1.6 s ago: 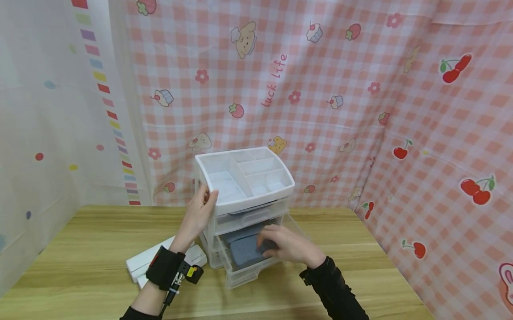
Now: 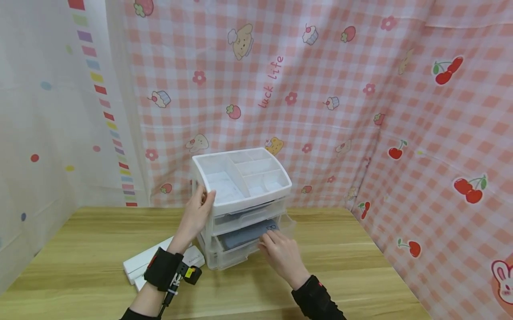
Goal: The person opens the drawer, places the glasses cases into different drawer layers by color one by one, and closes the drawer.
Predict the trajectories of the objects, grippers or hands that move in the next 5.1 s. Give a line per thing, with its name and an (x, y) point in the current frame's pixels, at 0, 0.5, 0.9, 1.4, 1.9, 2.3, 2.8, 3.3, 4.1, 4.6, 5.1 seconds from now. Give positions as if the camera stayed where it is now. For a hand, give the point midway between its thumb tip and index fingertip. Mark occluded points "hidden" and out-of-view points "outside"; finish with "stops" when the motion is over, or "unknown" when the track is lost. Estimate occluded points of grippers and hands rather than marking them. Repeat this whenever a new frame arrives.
clear plastic drawer: (254, 243) (247, 235) stops
clear plastic drawer: (242, 256) (242, 256) (242, 256) (242, 256) (242, 256) (242, 256) (242, 256) (244, 249) (245, 252) (252, 265) (257, 274)
left hand: (212, 194) (212, 194) (212, 193) (213, 194) (212, 193) (212, 206) (236, 245) (245, 244) (245, 243) (254, 259) (264, 275)
right hand: (259, 239) (250, 230) (249, 228) (281, 187) (281, 176) stops

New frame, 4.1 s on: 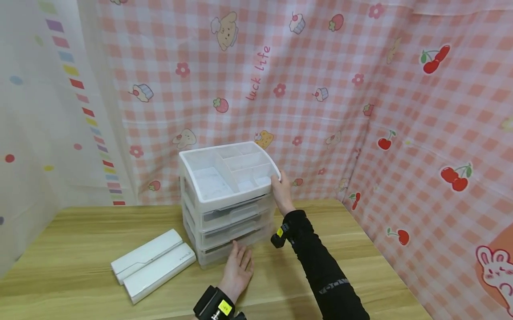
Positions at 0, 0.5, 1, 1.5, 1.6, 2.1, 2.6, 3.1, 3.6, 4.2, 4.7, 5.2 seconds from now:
clear plastic drawer: (236, 248) (243, 261) (248, 269) stops
white glasses case with logo: (159, 272) (159, 272) (159, 272) (159, 272) (159, 272) (159, 272) (159, 271) (160, 272) (153, 276) (178, 271) (215, 253) (240, 249)
left hand: (236, 239) (246, 254) (256, 270) (268, 283) (261, 282) (204, 258) (169, 256) (169, 261) (161, 270) (183, 266) (220, 249) (241, 245)

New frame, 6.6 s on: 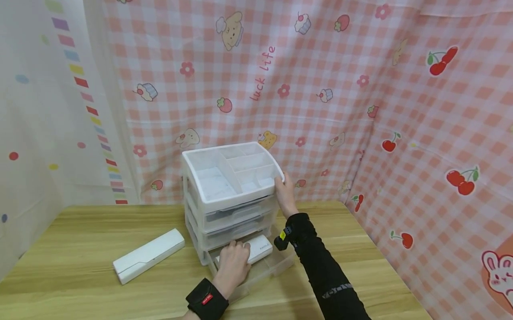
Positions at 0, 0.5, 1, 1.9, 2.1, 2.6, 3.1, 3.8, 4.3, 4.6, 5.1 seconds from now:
plain white glasses case: (148, 255) (148, 255) (148, 255) (148, 255) (148, 255) (149, 254) (149, 256) (156, 261) (181, 265) (201, 264) (221, 258)
left hand: (247, 254) (241, 249) (241, 254) (216, 254) (192, 246) (165, 242) (164, 247) (165, 254) (191, 259) (208, 257) (225, 251)

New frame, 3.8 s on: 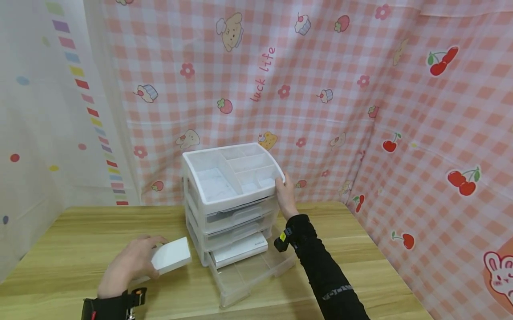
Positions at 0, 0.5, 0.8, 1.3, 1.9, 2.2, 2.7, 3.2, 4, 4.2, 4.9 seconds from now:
plain white glasses case: (156, 262) (182, 266) (202, 265) (221, 259) (240, 255) (248, 257) (248, 265) (248, 267) (247, 265) (247, 265) (240, 256)
left hand: (166, 255) (192, 260) (208, 258) (226, 252) (245, 252) (254, 252) (254, 257) (253, 261) (257, 271) (255, 271) (244, 260)

